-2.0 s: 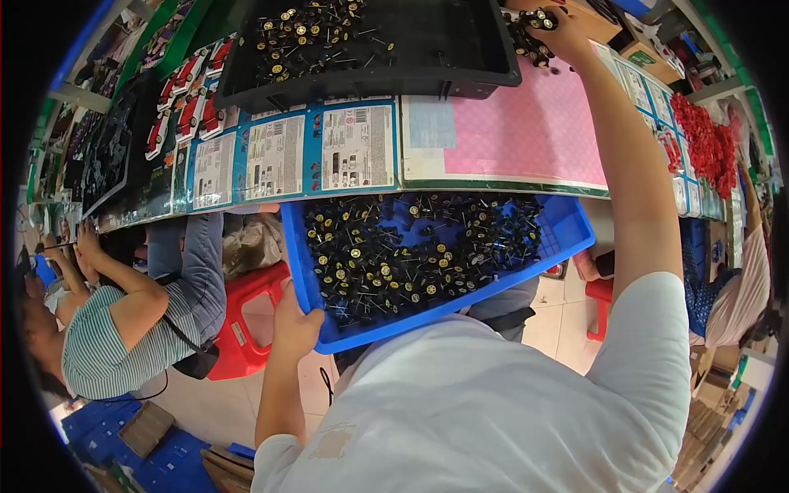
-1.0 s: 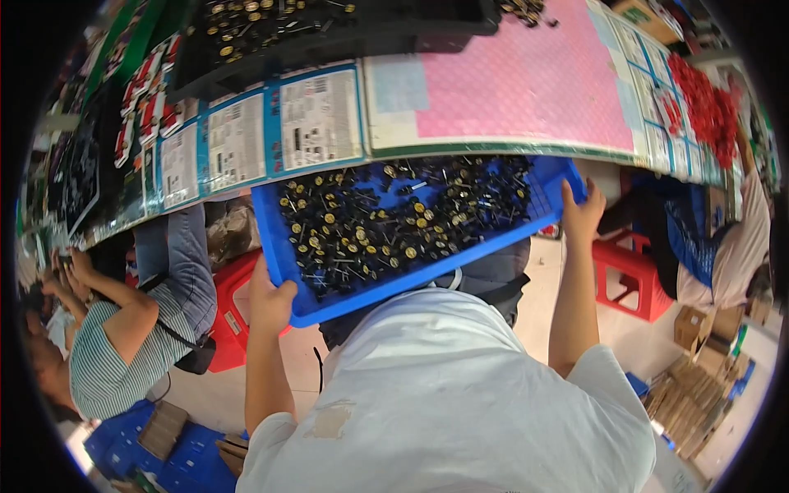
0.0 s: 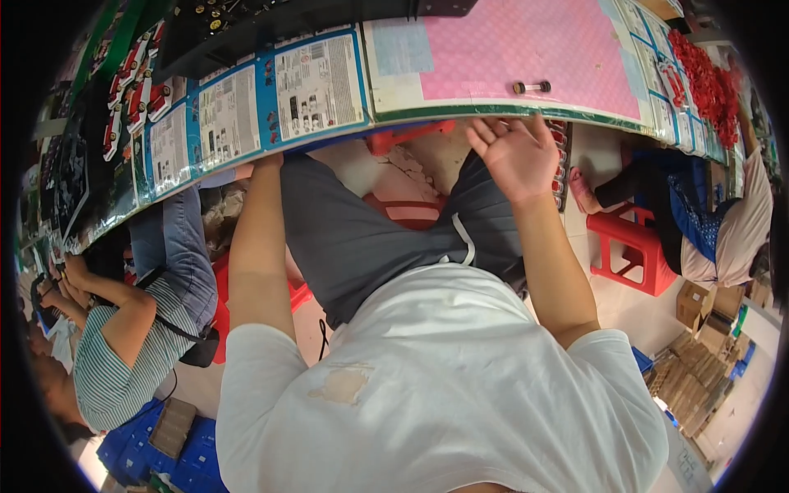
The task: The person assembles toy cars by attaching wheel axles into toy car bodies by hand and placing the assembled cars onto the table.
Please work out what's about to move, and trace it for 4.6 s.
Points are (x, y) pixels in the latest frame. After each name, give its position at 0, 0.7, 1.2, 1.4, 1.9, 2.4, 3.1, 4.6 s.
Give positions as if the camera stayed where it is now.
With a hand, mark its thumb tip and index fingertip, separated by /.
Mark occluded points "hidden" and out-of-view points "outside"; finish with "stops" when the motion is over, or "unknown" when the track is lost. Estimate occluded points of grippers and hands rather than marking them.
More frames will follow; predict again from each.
blue plastic tray of wheel axles: (370, 133) (345, 144) (338, 141) hidden hidden hidden hidden hidden
red and white toy car body: (668, 84) (668, 84) (668, 84) (668, 84) (671, 92) (658, 98) (499, 138) (414, 64)
metal axle with two black wheels: (531, 88) (486, 188) (508, 200) (528, 199) (684, 114) (657, 114) (543, 173) (447, 75)
metal axle with two black wheels: outside outside outside outside outside outside outside (569, 17)
left hand: (288, 110)/(288, 98) (297, 131)/(285, 116) (287, 146)/(274, 133) (285, 146)/(279, 136) (278, 158)/(271, 145) (283, 180)/(280, 174) (509, 153)/(511, 129) (431, 68)/(441, 69)
right hand: (544, 116)/(508, 103) (492, 171)/(484, 176) (492, 217)/(497, 203) (522, 209)/(539, 187) (674, 112)/(690, 116) (649, 110)/(666, 112) (521, 188)/(546, 145) (557, 19)/(565, 24)

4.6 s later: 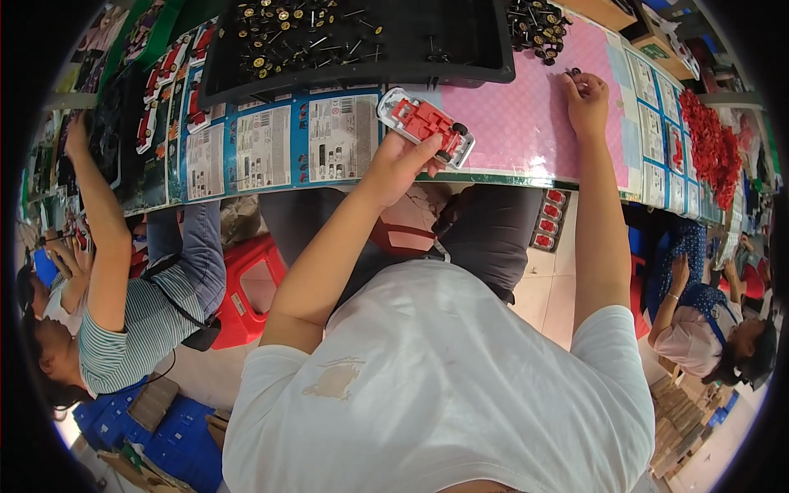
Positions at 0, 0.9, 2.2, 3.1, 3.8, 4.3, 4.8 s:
red and white toy car body: (425, 127) (431, 122) (436, 130) (441, 134) (433, 131) (432, 127) (436, 122)
metal axle with two black wheels: (451, 142) hidden (460, 150) (464, 156) (456, 152) (462, 126) (444, 107)
metal axle with two black wheels: (577, 81) (418, 116) (435, 31) (418, 116) (407, 116) (408, 115) (420, 107)
left hand: (438, 137)/(447, 134) (450, 162)/(453, 136) (453, 149)/(453, 135) (455, 158)/(457, 141) (444, 147)/(449, 133) (448, 148)/(452, 139) (451, 157)/(451, 131)
right hand: (566, 79)/(574, 83) (411, 140)/(434, 100) (449, 26)/(452, 11) (477, 132)/(490, 113) (443, 180)/(464, 132) (443, 148)/(472, 102) (412, 134)/(439, 86)

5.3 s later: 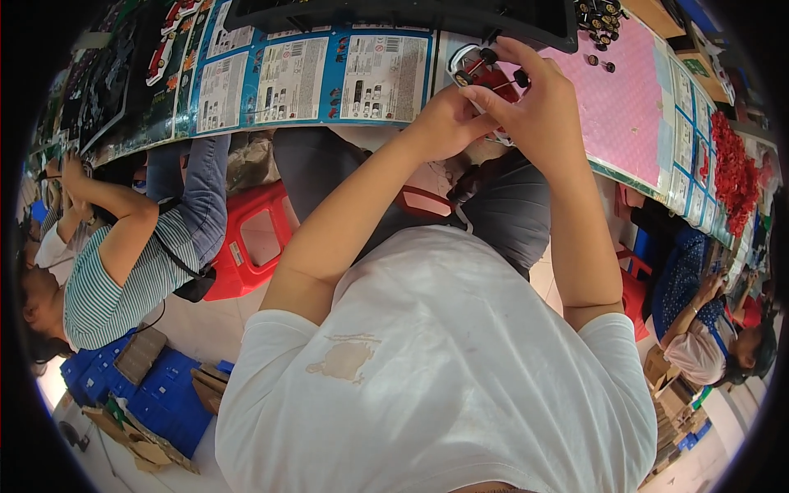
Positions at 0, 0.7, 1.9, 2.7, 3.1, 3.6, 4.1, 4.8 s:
red and white toy car body: (486, 81) (485, 79) (484, 79) (486, 91) (484, 88) (481, 87) (487, 81) (444, 99)
metal axle with two black wheels: (513, 80) (506, 88) (505, 89) (532, 103) (509, 116) (505, 111) (489, 117) (467, 127)
metal axle with two black wheels: (475, 67) (476, 67) (478, 66) hidden hidden (574, 123) (479, 69) (425, 73)
left hand: (500, 123)/(505, 101) (500, 125)/(508, 103) (499, 127)/(503, 102) (502, 112)/(502, 100) (501, 109)/(500, 97) (498, 105)/(500, 99) (501, 131)/(506, 104) (449, 115)/(448, 86)
right hand: (476, 90)/(502, 44) (470, 88)/(491, 45) (471, 86)/(496, 46) (524, 124)/(547, 90) (501, 134)/(529, 96) (567, 123)/(567, 100) (455, 89)/(497, 50) (596, 104)/(597, 102)

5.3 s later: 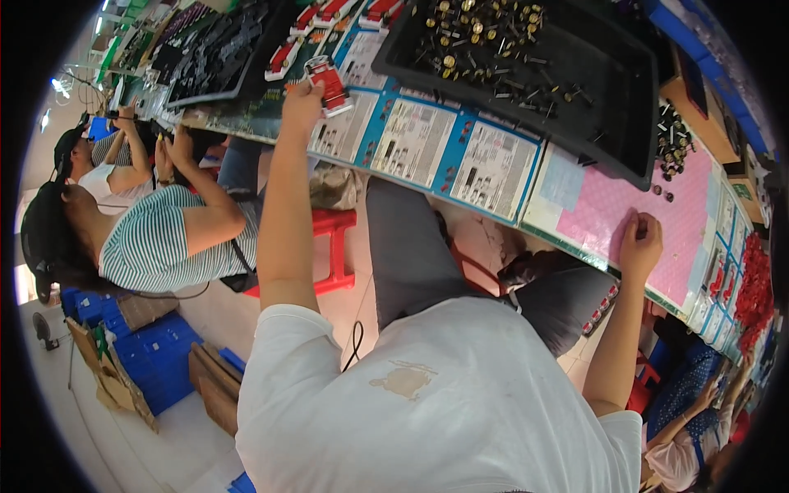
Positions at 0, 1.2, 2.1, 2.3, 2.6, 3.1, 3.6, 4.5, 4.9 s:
red and white toy car body: (328, 86) (336, 105) (365, 137) (364, 138) (362, 132) (340, 90) (289, 60) hidden hidden
metal axle with two black wheels: (334, 99) (331, 119) (355, 150) (354, 149) (351, 144) (334, 104) hidden hidden hidden
metal axle with two black wheels: (319, 70) (346, 83) (381, 116) (380, 116) (378, 111) (351, 70) hidden hidden hidden
metal axle with two black wheels: (663, 194) (663, 194) (663, 194) (663, 194) (663, 194) (663, 194) (663, 194) (672, 201) (718, 305)
left hand: (324, 83)/(329, 86) (343, 132)/(319, 124) (365, 169)/(337, 152) (364, 170)/(337, 153) (363, 165)/(335, 148) (345, 116)/(314, 108) (297, 74)/(273, 85) (399, 142)/(394, 131) (391, 139)/(384, 132)
right hand: (636, 216)/(639, 217) (586, 230)/(585, 227) (401, 122)/(391, 108) (400, 125)/(388, 108) (445, 144)/(440, 128) (639, 223)/(639, 219) (619, 216)/(619, 211) (655, 191)/(674, 193) (712, 292)/(723, 304)

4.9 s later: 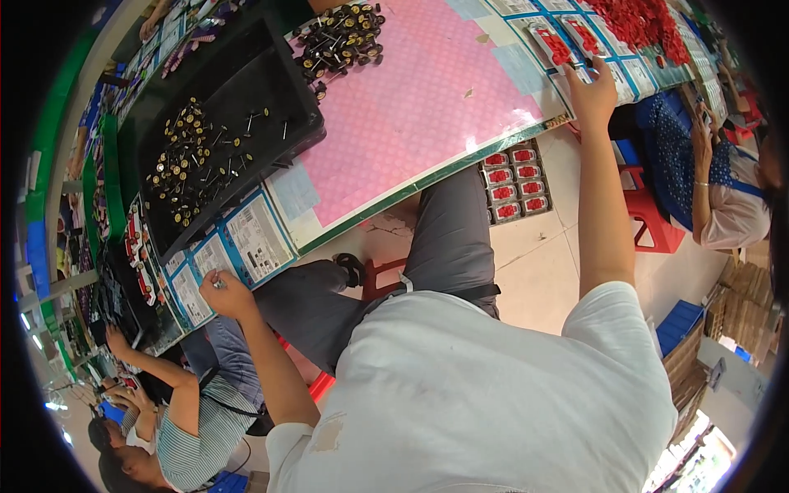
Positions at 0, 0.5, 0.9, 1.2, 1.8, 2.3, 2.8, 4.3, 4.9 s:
red and white toy car body: (554, 46) (554, 46) (554, 46) (554, 46) (554, 46) (554, 46) (554, 46) (545, 34) (308, 232)
metal axle with two black wheels: (579, 67) (379, 207) (336, 271) (322, 304) (342, 314) (379, 230) (572, 64) (557, 53) (333, 237)
left hand: (219, 274)/(214, 273) (360, 221)/(349, 188) (353, 245)/(342, 223) (344, 260)/(333, 246) (357, 278)/(348, 269) (356, 229)/(356, 222) (321, 217)/(318, 215) (328, 219)/(324, 218) (330, 227)/(336, 199)
right hand: (566, 65)/(594, 59) (400, 235)/(405, 152) (368, 287)/(350, 222) (357, 317)/(337, 247) (365, 263)/(358, 264) (393, 244)/(393, 196) (559, 58)/(585, 57) (547, 53)/(568, 44) (351, 253)/(347, 205)

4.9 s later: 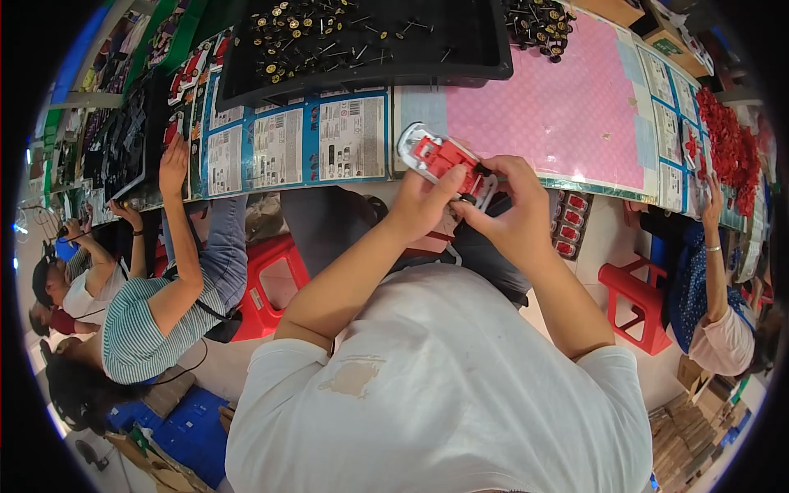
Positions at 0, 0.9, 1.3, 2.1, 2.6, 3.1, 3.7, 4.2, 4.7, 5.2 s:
red and white toy car body: (448, 164) (328, 162) (359, 175) (194, 174) (182, 131) (166, 134) (175, 127) stops
red and white toy car body: (690, 148) (690, 148) (690, 148) (690, 148) (690, 148) (690, 148) (690, 148) (688, 150) (475, 169) (415, 167)
metal axle with two black wheels: (476, 185) (399, 160) (315, 161) (228, 170) hidden hidden hidden hidden hidden hidden
metal axle with two black wheels: hidden (402, 80) (364, 161) (197, 163) hidden hidden hidden hidden hidden hidden
left hand: (460, 171)/(467, 149) (394, 172)/(390, 145) (424, 196)/(416, 164) (208, 168)/(213, 163) (187, 123)/(190, 135) (189, 137)/(173, 155) (225, 165)/(211, 164) (355, 152)/(352, 144) (484, 169)/(487, 152) (425, 164)/(430, 154)
right hand: (461, 207)/(487, 162) (407, 99)/(415, 90) (369, 184)/(376, 131) (529, 117)/(533, 116) (520, 120)/(522, 118) (518, 119)/(520, 119) (583, 129)/(595, 119) (680, 157)/(688, 162) (556, 177)/(568, 149) (558, 62)/(564, 56)

